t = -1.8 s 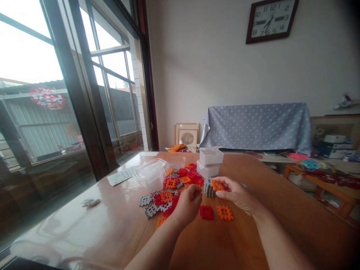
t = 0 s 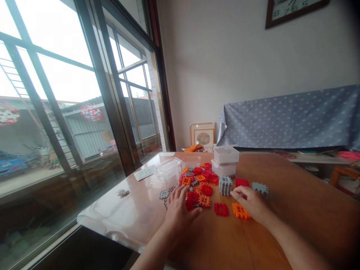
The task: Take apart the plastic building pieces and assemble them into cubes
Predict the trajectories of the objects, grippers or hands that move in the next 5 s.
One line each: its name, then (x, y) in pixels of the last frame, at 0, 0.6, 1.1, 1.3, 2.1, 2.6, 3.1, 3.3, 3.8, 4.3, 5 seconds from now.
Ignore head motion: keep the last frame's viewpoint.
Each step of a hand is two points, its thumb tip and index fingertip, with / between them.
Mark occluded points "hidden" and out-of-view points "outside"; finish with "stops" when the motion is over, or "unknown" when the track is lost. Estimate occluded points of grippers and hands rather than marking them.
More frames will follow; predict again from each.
red plastic building piece: hidden hidden hidden hidden hidden hidden hidden hidden hidden (220, 196) (220, 188)
left hand: (200, 211)/(191, 188) (191, 202)/(188, 188) (186, 183)/(187, 181) (186, 176)/(184, 168) (200, 190)/(204, 186) (194, 178)/(198, 177) (192, 176)/(193, 173) (192, 176)/(193, 174) (208, 181)/(208, 180) (221, 189)/(217, 185) (218, 190)/(216, 187)
right hand: (233, 194)/(235, 198) (232, 194)/(233, 198) (233, 193)/(233, 196) (233, 192)/(233, 196) (248, 179)/(246, 181) (256, 177)/(253, 178) (250, 179)/(248, 180) (249, 180)/(246, 181) (231, 189)/(230, 194) (224, 195)/(225, 197) (227, 190)/(227, 190)

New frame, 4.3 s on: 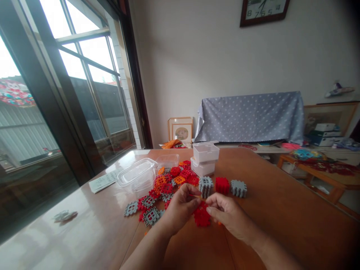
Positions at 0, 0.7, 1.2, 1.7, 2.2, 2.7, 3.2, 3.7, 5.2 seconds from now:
red plastic building piece: (202, 211) (202, 199) (201, 206) (202, 210) (201, 216) stops
orange plastic building piece: (185, 213) (185, 213) (185, 213) (185, 213) (185, 213) (183, 213) (191, 207) (198, 201) (205, 201)
left hand: (203, 201)/(198, 195) (200, 203)/(197, 197) (198, 209)/(195, 202) (194, 202)/(191, 198) (183, 193)/(182, 192) (182, 222)/(188, 210) (180, 205)/(181, 187) (191, 197)/(185, 195) (201, 200)/(202, 198)
right hand: (207, 208)/(208, 208) (210, 201)/(210, 198) (210, 214)/(204, 197) (209, 217)/(205, 202) (208, 225)/(205, 210) (209, 213)/(205, 200) (211, 204)/(208, 198) (216, 198)/(211, 194) (220, 193)/(217, 195)

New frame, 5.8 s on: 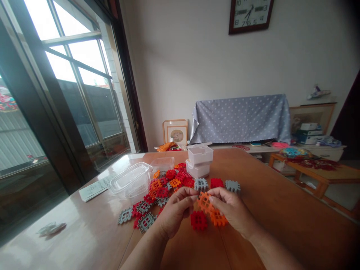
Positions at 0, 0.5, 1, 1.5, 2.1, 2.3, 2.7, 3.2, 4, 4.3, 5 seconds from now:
orange plastic building piece: (205, 202) (205, 205) (219, 207) (218, 214) stops
left hand: (196, 199)/(197, 196) (198, 207)/(196, 205) (196, 201)/(194, 199) (196, 200)/(193, 200) (201, 236)/(200, 210) (199, 232)/(199, 209) (201, 206)/(194, 186) (204, 203)/(193, 182) (196, 196)/(192, 183) (172, 189)/(173, 182) (178, 193)/(179, 195)
right hand: (210, 197)/(207, 198) (209, 216)/(203, 191) (221, 215)/(214, 201) (222, 223)/(213, 209) (216, 201)/(213, 192) (217, 199)/(212, 188) (218, 200)/(213, 183) (216, 201)/(210, 183) (215, 196)/(211, 184) (217, 192)/(214, 192) (217, 190)/(215, 193)

